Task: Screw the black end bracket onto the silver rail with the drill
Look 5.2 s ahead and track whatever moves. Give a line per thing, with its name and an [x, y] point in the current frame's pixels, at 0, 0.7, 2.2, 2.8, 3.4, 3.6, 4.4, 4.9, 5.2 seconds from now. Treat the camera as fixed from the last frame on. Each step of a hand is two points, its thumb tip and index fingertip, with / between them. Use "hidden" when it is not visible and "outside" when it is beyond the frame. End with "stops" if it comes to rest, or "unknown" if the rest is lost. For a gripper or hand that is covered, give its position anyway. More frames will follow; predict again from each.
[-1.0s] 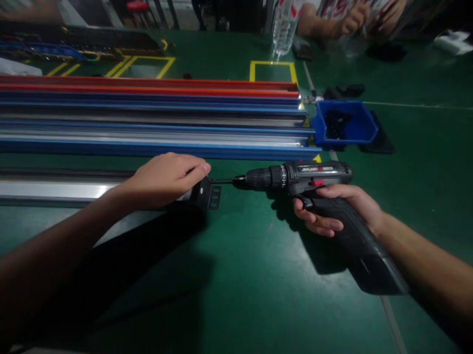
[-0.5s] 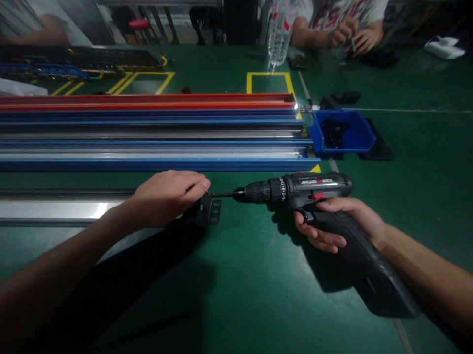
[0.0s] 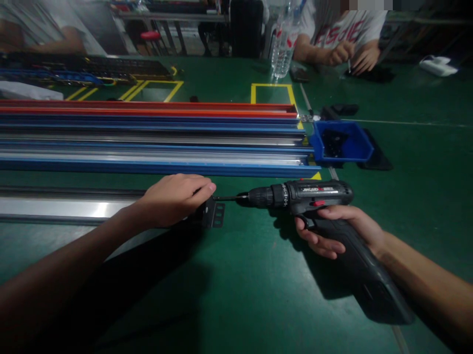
right hand: [318, 211]/[301, 226] [319, 213]/[298, 226] [318, 222]/[307, 236] [318, 218]/[304, 231] [319, 218]/[306, 231] [319, 218]/[305, 233] [319, 217]/[306, 233] [319, 216]/[305, 230] [319, 214]/[304, 229]

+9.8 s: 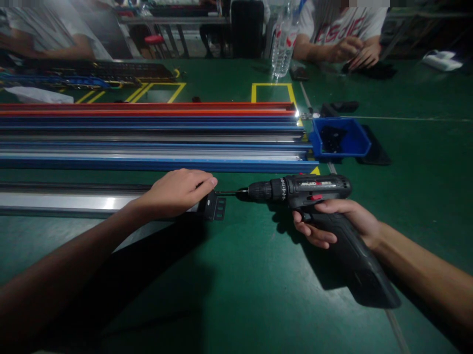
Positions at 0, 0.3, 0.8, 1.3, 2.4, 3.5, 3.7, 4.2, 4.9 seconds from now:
right hand: [315, 207]/[298, 219] [314, 210]/[301, 222] [315, 210]/[303, 225] [316, 213]/[305, 226] [316, 213]/[301, 224] stops

